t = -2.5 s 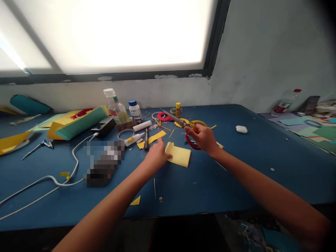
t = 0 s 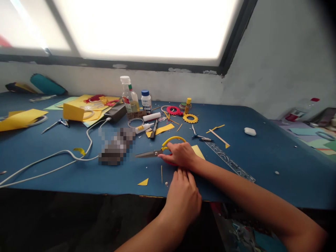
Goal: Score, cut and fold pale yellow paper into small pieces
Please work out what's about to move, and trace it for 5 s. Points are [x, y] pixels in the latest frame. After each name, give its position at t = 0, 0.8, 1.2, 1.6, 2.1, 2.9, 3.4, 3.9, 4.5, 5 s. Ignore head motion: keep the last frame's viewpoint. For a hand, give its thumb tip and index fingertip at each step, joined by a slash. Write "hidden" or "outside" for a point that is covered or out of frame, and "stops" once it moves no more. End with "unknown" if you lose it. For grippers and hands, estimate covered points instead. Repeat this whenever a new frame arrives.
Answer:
scissors with red and yellow handles: [160, 152] [155, 141] [192, 114] [217, 131] [221, 123] [220, 123] [221, 126] [219, 129] [200, 145] [201, 146]
folded pale yellow paper with a drawn square: [195, 154] [186, 159] [192, 157] [193, 156] [196, 136] [190, 125] [194, 127] [187, 134] [161, 121] [163, 122]
left hand: [196, 189]/[189, 172] [198, 190]/[190, 172] [185, 167]/[180, 155] [192, 165]/[187, 152] [198, 137]/[194, 130] [194, 134]/[192, 134] [200, 136]/[199, 136] [206, 143]/[205, 147] [186, 123]/[184, 130] [189, 125]/[188, 128]
right hand: [159, 155]/[170, 149] [154, 143]/[164, 140] [193, 114]/[191, 121] [211, 136]/[213, 133] [206, 131]/[214, 131] [216, 125]/[212, 133] [206, 134]/[212, 134] [208, 135]/[206, 140] [205, 154]/[194, 156] [208, 156]/[195, 158]

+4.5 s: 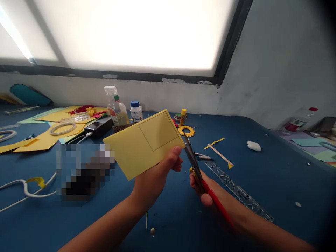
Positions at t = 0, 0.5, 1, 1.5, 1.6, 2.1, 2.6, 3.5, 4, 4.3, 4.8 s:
scissors with red and yellow handles: [198, 175] [199, 176] [200, 177] [200, 178] [201, 177] [201, 178] [201, 178] [198, 180] [200, 180] stops
folded pale yellow paper with a drawn square: [144, 143] [146, 146] [149, 146] [149, 147] [149, 146] [147, 146] [150, 148] [150, 149] [156, 155] stops
left hand: [178, 147]/[176, 155] [182, 150]/[181, 152] [183, 151]/[183, 162] [184, 152]/[184, 164] [184, 152]/[184, 164] [182, 151]/[183, 156] [185, 152]/[186, 152] [179, 147]/[179, 152] [185, 153]/[184, 160] [185, 151]/[184, 161] [185, 152]/[186, 157]
right hand: [207, 198]/[192, 189] [210, 201]/[193, 191] [216, 201]/[194, 193] [220, 200]/[196, 193] [220, 199]/[197, 194] [218, 199]/[196, 192] [215, 199]/[201, 198] [207, 209]/[197, 201] [216, 209]/[194, 198] [214, 205]/[196, 200] [211, 201]/[197, 203]

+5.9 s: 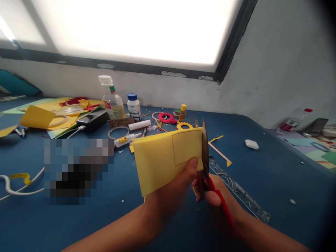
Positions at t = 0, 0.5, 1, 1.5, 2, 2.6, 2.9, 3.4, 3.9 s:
scissors with red and yellow handles: [206, 175] [206, 175] [213, 159] [204, 170] [200, 175] [199, 175] [198, 174] [201, 173] [200, 171]
folded pale yellow paper with a drawn square: [168, 160] [169, 158] [174, 153] [159, 151] [159, 153] [159, 154] [158, 153] [162, 153] [156, 150]
left hand: [192, 159]/[192, 168] [193, 159]/[194, 172] [199, 160]/[201, 169] [187, 150]/[186, 157] [187, 152]/[185, 161] [188, 151]/[186, 160] [188, 151]/[186, 161] [189, 153]/[189, 161] [184, 149]/[184, 156]
right hand: [221, 201]/[198, 190] [213, 190]/[202, 198] [215, 162]/[199, 180] [220, 190]/[192, 188] [217, 198]/[191, 190] [202, 194]/[196, 198] [200, 192]/[195, 197] [205, 188]/[200, 195] [212, 191]/[192, 190]

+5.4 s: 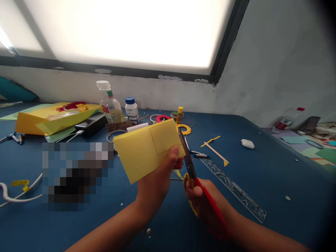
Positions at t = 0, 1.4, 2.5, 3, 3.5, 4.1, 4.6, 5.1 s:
scissors with red and yellow handles: [191, 174] [217, 156] [224, 159] [202, 163] [192, 179] [194, 176] stops
folded pale yellow paper with a drawn square: [149, 150] [186, 154] [187, 155] [165, 139] [145, 132] [154, 134] stops
left hand: [176, 145]/[176, 152] [187, 167]/[194, 169] [205, 177]/[209, 182] [185, 155]/[186, 163] [174, 144]/[174, 149] [180, 150]/[179, 151] stops
right hand: [196, 187]/[193, 199] [199, 170]/[201, 177] [203, 172]/[204, 183] [209, 174]/[192, 183] [208, 205]/[185, 194] [214, 203]/[187, 192] [209, 201]/[193, 199] [211, 202]/[192, 197]

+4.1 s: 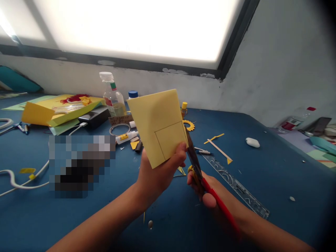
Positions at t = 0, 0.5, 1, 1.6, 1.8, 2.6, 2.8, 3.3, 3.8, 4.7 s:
scissors with red and yellow handles: [197, 172] [198, 173] [199, 174] [201, 176] [200, 176] [199, 175] [200, 173] [206, 172] [206, 171] [220, 150]
folded pale yellow paper with a drawn square: [159, 127] [160, 128] [158, 128] [163, 130] [163, 131] [163, 133] [166, 135] [179, 143] [176, 143] [192, 153]
left hand: [185, 145]/[184, 145] [186, 146]/[185, 147] [185, 146]/[185, 148] [188, 150]/[187, 151] [188, 150]/[187, 152] [189, 148]/[190, 152] [190, 150]/[190, 153] [200, 161]/[200, 170] [201, 162]/[200, 169] [211, 178]/[206, 177]
right hand: [219, 200]/[189, 187] [214, 198]/[196, 194] [216, 198]/[194, 192] [219, 204]/[197, 193] [221, 204]/[198, 196] [206, 192]/[206, 199] [215, 195]/[202, 196] [224, 195]/[203, 193] [214, 188]/[206, 194] [217, 152]/[210, 178]

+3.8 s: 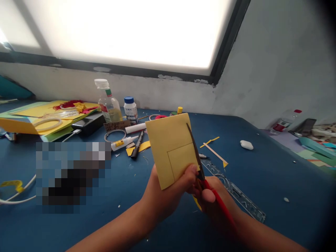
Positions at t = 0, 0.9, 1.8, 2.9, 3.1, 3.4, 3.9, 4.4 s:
scissors with red and yellow handles: [202, 176] [215, 155] [234, 156] [234, 158] [220, 158] [198, 167] [195, 174] [196, 174]
folded pale yellow paper with a drawn square: [172, 149] [188, 159] [196, 156] [196, 152] [186, 143] [168, 126] [171, 128] [179, 131]
left hand: [196, 168]/[195, 175] [206, 184]/[202, 182] [196, 158]/[197, 161] [201, 165]/[202, 167] [190, 155]/[189, 158] [174, 143]/[174, 147] [176, 143]/[175, 147] [179, 148]/[179, 151]
right hand: [210, 194]/[203, 201] [212, 157]/[206, 183] [210, 159]/[214, 172] [209, 162]/[210, 175] [224, 161]/[204, 174] [205, 188]/[190, 181] [210, 204]/[190, 186] [215, 201]/[189, 188]

